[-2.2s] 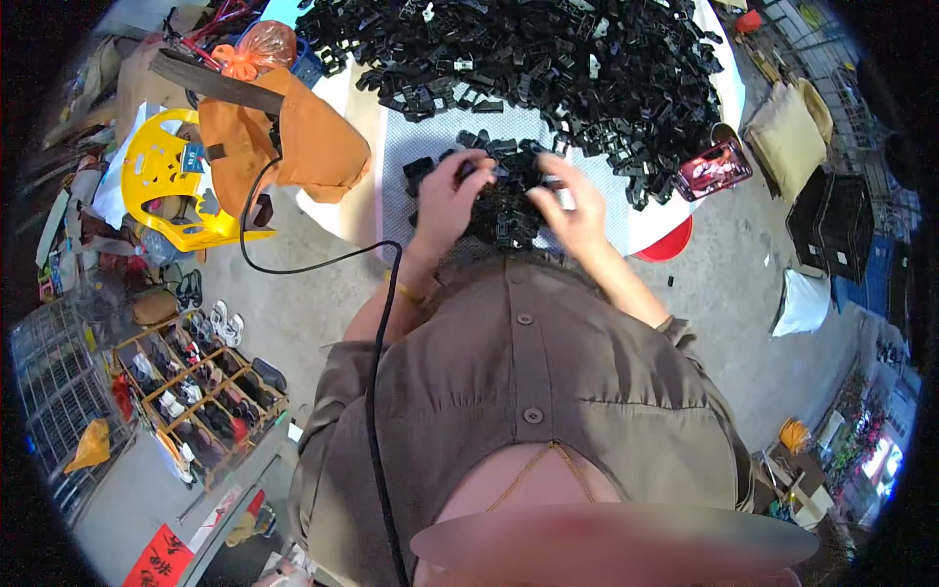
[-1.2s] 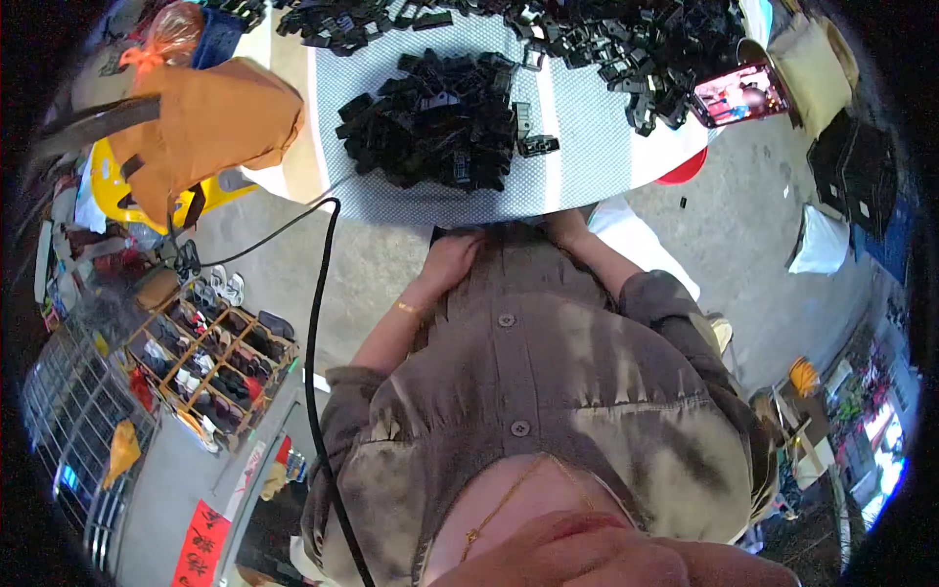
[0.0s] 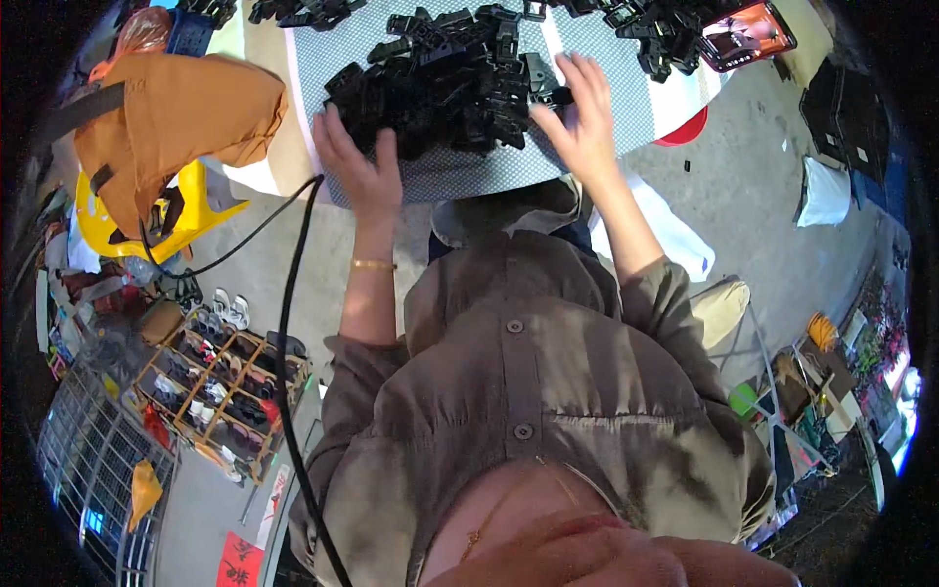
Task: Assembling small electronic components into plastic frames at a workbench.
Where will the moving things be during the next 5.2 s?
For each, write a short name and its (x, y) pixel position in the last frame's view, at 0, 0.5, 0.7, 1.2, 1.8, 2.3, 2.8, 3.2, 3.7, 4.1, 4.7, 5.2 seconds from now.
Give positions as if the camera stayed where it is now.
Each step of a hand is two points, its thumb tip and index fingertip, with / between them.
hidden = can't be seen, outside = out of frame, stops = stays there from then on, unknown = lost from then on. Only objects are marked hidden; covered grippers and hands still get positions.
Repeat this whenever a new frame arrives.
small heap of black plastic parts: (437, 88) (447, 107) (463, 127) (451, 83) (442, 79) (490, 166) (449, 33) (456, 43) (476, 96) (490, 119) (517, 198) hidden
left hand: (386, 134)/(344, 109) (457, 151)/(405, 122) (480, 185)/(442, 151) (493, 243)/(492, 214) (413, 90)/(379, 63) (483, 184)/(458, 141) (488, 242)/(495, 215) (427, 28)/(404, 8) (451, 85)/(438, 59) (457, 93)/(458, 68) (489, 217)/(506, 200) (435, 45)/(420, 24)
right hand: (535, 111)/(559, 67) (499, 145)/(512, 110) (514, 171)/(523, 136) (534, 234)/(529, 214) (485, 94)/(496, 54) (518, 189)/(524, 161) (533, 231)/(543, 222) (455, 18)/outside (488, 88)/(495, 58) (499, 103)/(496, 73) (532, 223)/(524, 207) (528, 31)/(541, 15)

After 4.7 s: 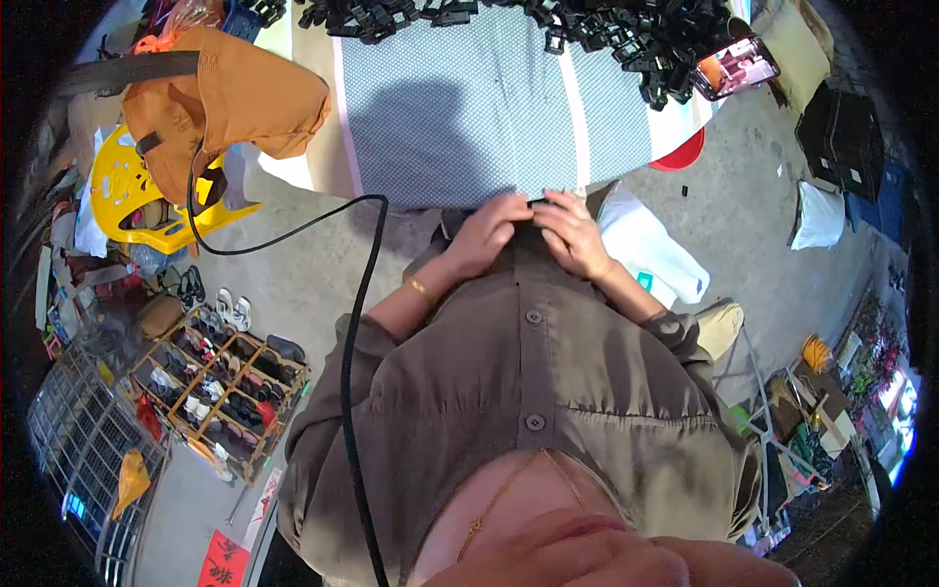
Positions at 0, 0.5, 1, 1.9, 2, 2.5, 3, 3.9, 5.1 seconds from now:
black plastic frame: hidden (556, 47) (557, 46) (552, 94) (550, 93) (551, 88) (530, 70) (488, 97) (514, 158)
black plastic frame: hidden hidden (482, 23) (478, 43) stops
left hand: (508, 223)/(523, 209) (471, 69)/(460, 49) (472, 57)/(461, 41) (513, 0)/outside (489, 14)/outside outside (511, 86)/(514, 66) (487, 97)/(486, 85) (484, 72)/(480, 54)
right hand: (544, 232)/(537, 217) (550, 64)/(562, 50) (547, 53)/(560, 40) (557, 107)/(560, 88) (557, 106)/(560, 87) (557, 100)/(562, 81) (534, 90)/(534, 68) (496, 118)/(502, 91) (562, 70)/(561, 56)

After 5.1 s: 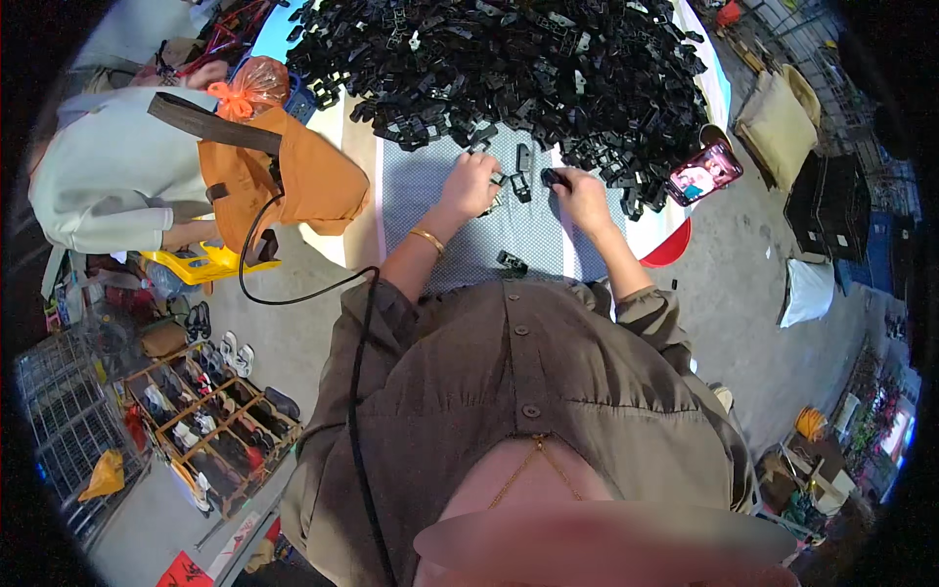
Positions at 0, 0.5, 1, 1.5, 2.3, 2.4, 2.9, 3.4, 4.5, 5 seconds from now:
black plastic frame: (490, 205) (490, 205) (490, 205) (490, 205) (490, 205) (490, 205) (490, 205) hidden (453, 187) (441, 176)
black plastic frame: (553, 179) (537, 189) (540, 194) (543, 159) (476, 211) (477, 234) (484, 241) stops
black plastic frame: hidden hidden hidden hidden hidden hidden (515, 140) (482, 171) (469, 231) (469, 231)
small black insert: hidden hidden hidden hidden hidden hidden hidden hidden (538, 72) (497, 104)
left hand: (493, 186)/(491, 171) (508, 107)/(491, 92) (517, 102)/(495, 94) (493, 148)/(494, 132) (482, 215)/(482, 197) (485, 236)/(486, 213) (458, 154)/(459, 138) (476, 179)/(479, 165) (473, 200)/(459, 181) (465, 185)/(456, 166)
right hand: (556, 186)/(556, 173) (539, 199)/(546, 175) (546, 203)/(548, 188) (546, 176)/(547, 157) (494, 220)/(494, 198) (513, 174)/(510, 159) (516, 157)/(520, 150) (497, 178)/(499, 156) (535, 86)/(531, 69) (507, 106)/(504, 97)

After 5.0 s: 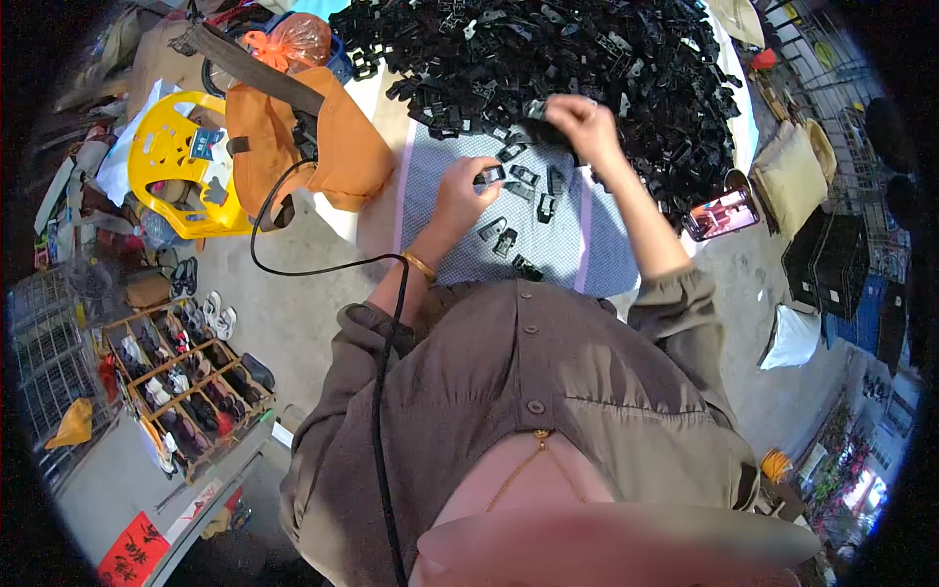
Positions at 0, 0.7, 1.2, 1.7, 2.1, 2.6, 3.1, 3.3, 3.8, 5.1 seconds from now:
black plastic frame: (490, 175) (525, 232) (519, 228) (476, 203) hidden hidden hidden hidden hidden hidden
black plastic frame: (524, 175) (524, 175) (524, 175) (524, 175) (523, 177) (506, 207) (542, 191) (543, 203) (542, 227) hidden
small black insert: (540, 110) (530, 216) hidden hidden hidden hidden hidden hidden hidden hidden
small black insert: hidden hidden hidden hidden (590, 93) (554, 190) (566, 193) hidden hidden hidden
left hand: (494, 184)/(489, 164) (513, 217)/(522, 219) (521, 239)/(520, 233) (477, 210)/(473, 202) (522, 200)/(521, 179) (512, 210)/(507, 195) (538, 175)/(544, 174) (531, 184)/(546, 192) (534, 232)/(533, 234) (533, 205)/(533, 185)
right hand: (550, 114)/(549, 104) (536, 226)/(530, 215) (526, 229)/(526, 216) (593, 114)/(596, 106) (585, 102)/(597, 94) (563, 193)/(564, 190) (567, 207)/(569, 188) (558, 210)/(556, 192) (539, 238)/(539, 204) (621, 101)/(627, 94)

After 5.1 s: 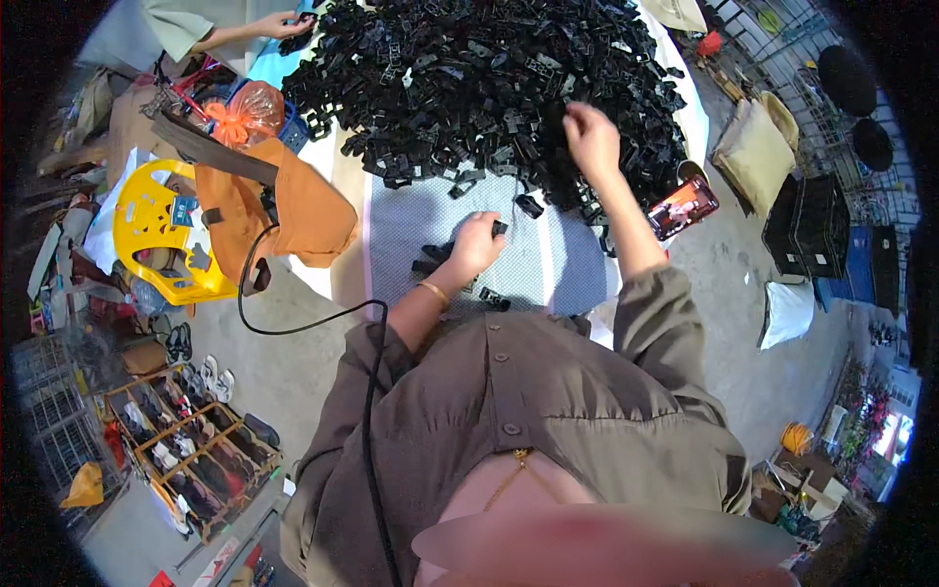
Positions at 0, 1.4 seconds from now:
left hand: (497, 236)/(494, 217) (476, 224)/(475, 200)
right hand: (565, 120)/(571, 112) (493, 229)/(498, 216)

